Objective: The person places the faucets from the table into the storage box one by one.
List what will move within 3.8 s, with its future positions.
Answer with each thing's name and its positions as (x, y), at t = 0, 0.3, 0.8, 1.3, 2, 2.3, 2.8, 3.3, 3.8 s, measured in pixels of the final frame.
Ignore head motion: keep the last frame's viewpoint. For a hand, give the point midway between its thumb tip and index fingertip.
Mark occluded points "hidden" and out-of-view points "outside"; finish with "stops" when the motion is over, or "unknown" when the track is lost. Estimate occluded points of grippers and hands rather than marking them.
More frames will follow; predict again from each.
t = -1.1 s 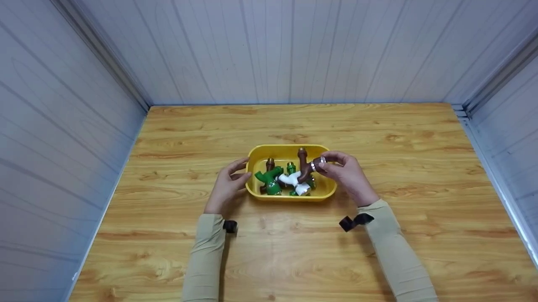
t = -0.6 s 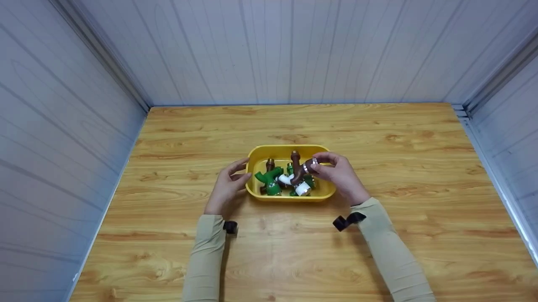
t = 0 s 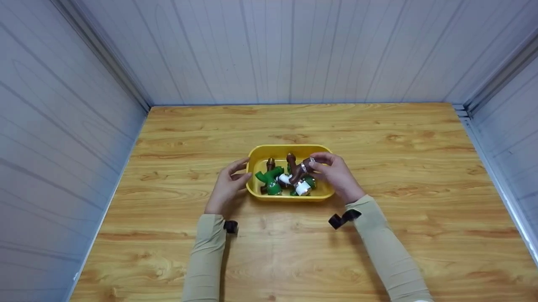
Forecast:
right hand: (308, 159) (308, 157) (312, 155) (318, 154) (324, 153) (327, 153) (331, 153) (332, 153) (337, 155)

